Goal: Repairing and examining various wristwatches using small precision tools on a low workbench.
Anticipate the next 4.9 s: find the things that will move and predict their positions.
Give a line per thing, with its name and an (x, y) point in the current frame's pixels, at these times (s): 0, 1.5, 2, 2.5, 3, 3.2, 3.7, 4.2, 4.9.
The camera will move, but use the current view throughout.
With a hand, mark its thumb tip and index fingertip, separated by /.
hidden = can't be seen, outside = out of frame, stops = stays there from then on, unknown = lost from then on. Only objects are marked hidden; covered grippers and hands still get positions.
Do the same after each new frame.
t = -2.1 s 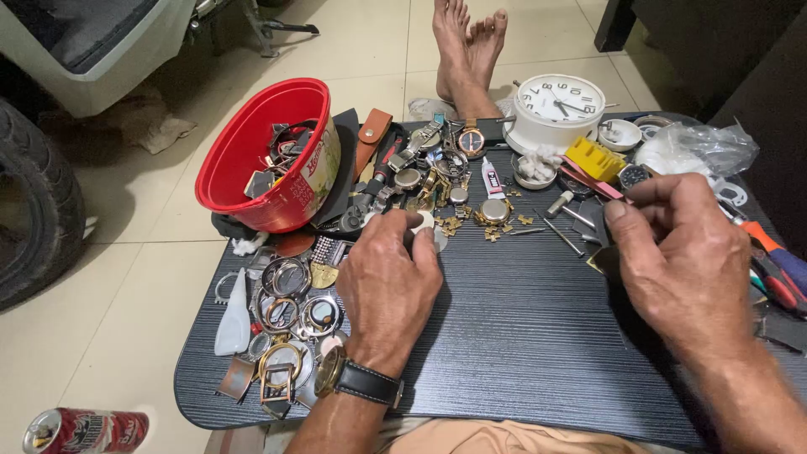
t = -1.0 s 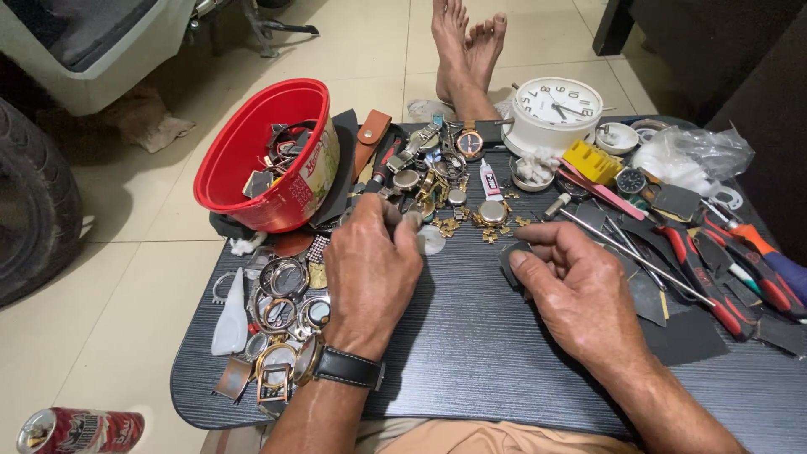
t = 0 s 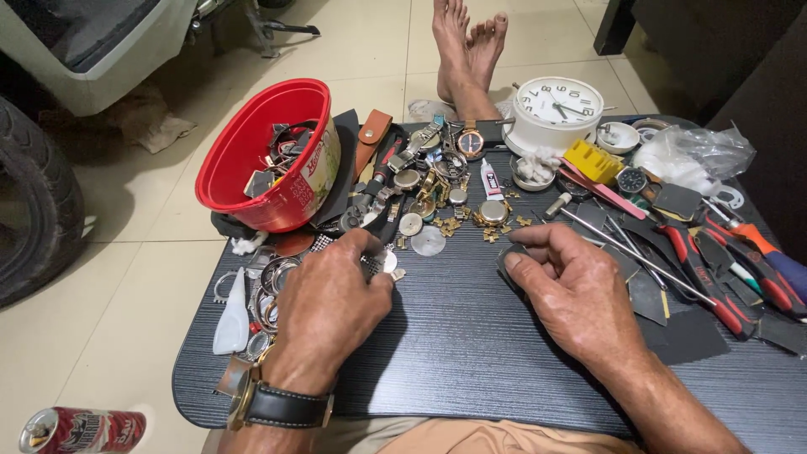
small dark sandpaper piece: (508, 264) (508, 265) (508, 265) (507, 263) (509, 265) (517, 262) (517, 248) stops
round silver watch case back: (388, 262) (384, 266) (380, 266) (381, 266) (427, 259) (447, 256) (500, 248) (499, 254) (506, 260)
left hand: (378, 284)/(376, 254) (371, 273)/(385, 260) (361, 282)/(385, 254) (373, 281)/(389, 261) (394, 261)/(392, 259) (409, 220)/(403, 228) (492, 252)/(497, 238) (489, 255)/(500, 245) (492, 258)/(488, 225)
right hand: (515, 266)/(513, 244) (515, 269)/(512, 246) (515, 267)/(512, 246) (515, 267)/(512, 244) (513, 268)/(509, 247) (523, 261)/(533, 229) (525, 249)/(530, 232) (515, 253)/(521, 239) (517, 250)/(522, 236)

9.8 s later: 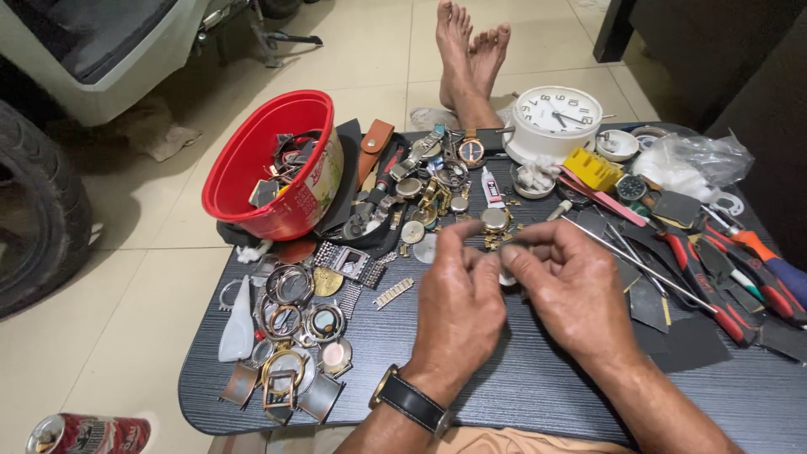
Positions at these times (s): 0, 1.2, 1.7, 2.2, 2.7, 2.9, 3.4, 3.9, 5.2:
small dark sandpaper piece: (513, 255) (510, 265) (508, 261) (511, 256) (507, 265) (514, 272) (516, 270) (516, 268) (515, 259)
round silver watch case back: (504, 270) (496, 253) (501, 265) (503, 266) (498, 258) (501, 263) (502, 264) (504, 266) (501, 258)
right hand: (511, 260)/(515, 244) (514, 262)/(510, 249) (506, 262)/(506, 241) (508, 258)/(511, 239) (508, 265)/(514, 234) (515, 250)/(528, 239) (515, 256)/(524, 228) (511, 256)/(518, 238) (518, 257)/(523, 232)

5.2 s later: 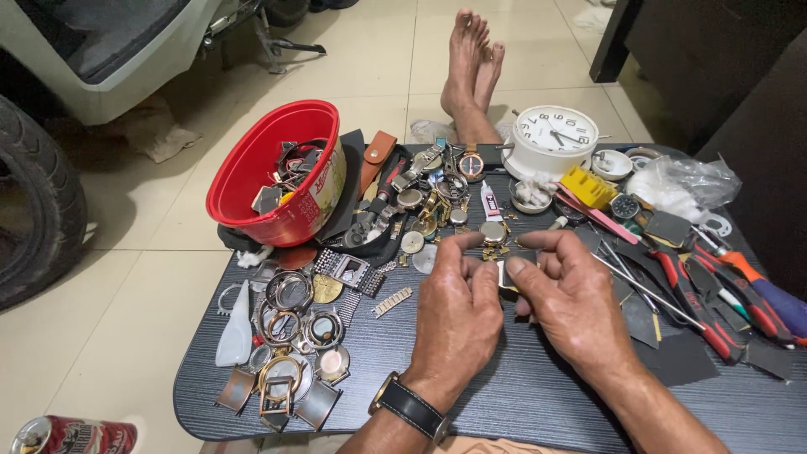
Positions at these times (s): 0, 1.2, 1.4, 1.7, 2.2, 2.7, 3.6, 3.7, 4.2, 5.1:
small dark sandpaper piece: (513, 272) (529, 253) (531, 247) (525, 248) (527, 251) (525, 251) (527, 251) (531, 250) (529, 248) (567, 267)
left hand: (489, 272)/(481, 241) (499, 255)/(513, 267) (504, 256)/(511, 273) (500, 258)/(510, 274) (499, 257)/(511, 274) (501, 256)/(507, 274) (503, 249)/(512, 277) (515, 251)/(521, 276) (512, 267)/(518, 271) (506, 268)/(514, 261)
right hand: (516, 271)/(522, 246) (529, 242)/(532, 237) (530, 244)/(535, 239) (521, 250)/(528, 242) (526, 253)/(535, 245) (522, 258)/(533, 250) (526, 256)/(532, 246) (527, 255)/(532, 245) (523, 260)/(530, 251) (571, 261)/(574, 253)

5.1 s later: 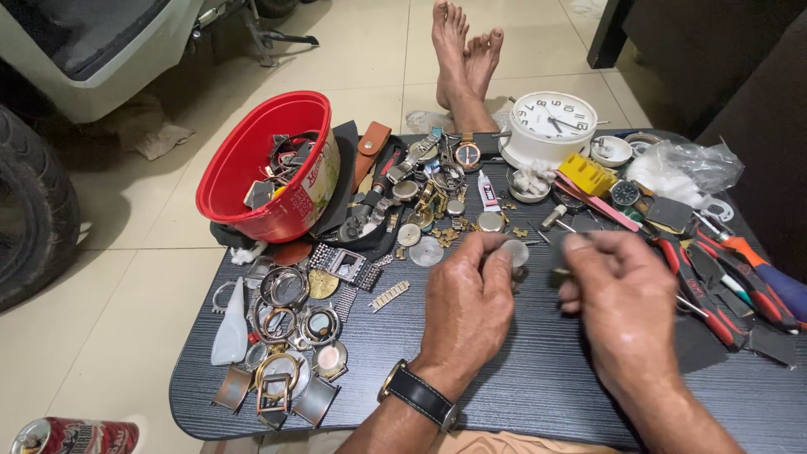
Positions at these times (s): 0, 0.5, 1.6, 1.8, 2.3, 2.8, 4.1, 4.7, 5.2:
small dark sandpaper piece: (567, 256) (525, 243) (525, 241) (522, 242) (528, 241) (521, 253) (526, 243) stops
left hand: (505, 258)/(513, 250) (505, 254)/(508, 253) (490, 250)/(506, 252) (489, 249)/(503, 251) (489, 248)/(507, 252) (483, 247)/(502, 234) (499, 247)/(504, 278) (499, 248)/(505, 274) (503, 258)/(500, 248)
right hand: (572, 249)/(575, 241) (524, 248)/(530, 242) (517, 242)/(528, 236) (520, 241)/(527, 239) (525, 242)/(535, 238) (522, 251)/(532, 247) stops

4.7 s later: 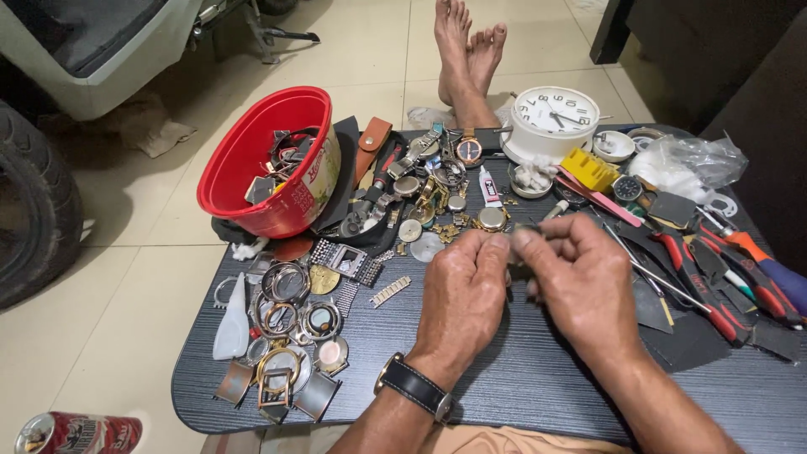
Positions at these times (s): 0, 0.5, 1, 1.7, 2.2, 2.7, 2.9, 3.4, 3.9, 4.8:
left hand: (498, 242)/(505, 269) (502, 252)/(499, 243) (493, 254)/(498, 241) (508, 255)/(515, 247) (502, 258)/(507, 253) (503, 256)/(508, 248) (495, 251)/(498, 245) (496, 252)/(500, 229) (512, 258)/(512, 256) (489, 245)/(491, 230)
right hand: (522, 244)/(530, 241) (521, 249)/(525, 243) (517, 254)/(522, 245) (527, 246)/(532, 240) (520, 251)/(527, 239) (528, 245)/(539, 226) (517, 254)/(529, 223) (520, 247)/(531, 226) (532, 244)/(540, 222) (519, 259)/(525, 228)

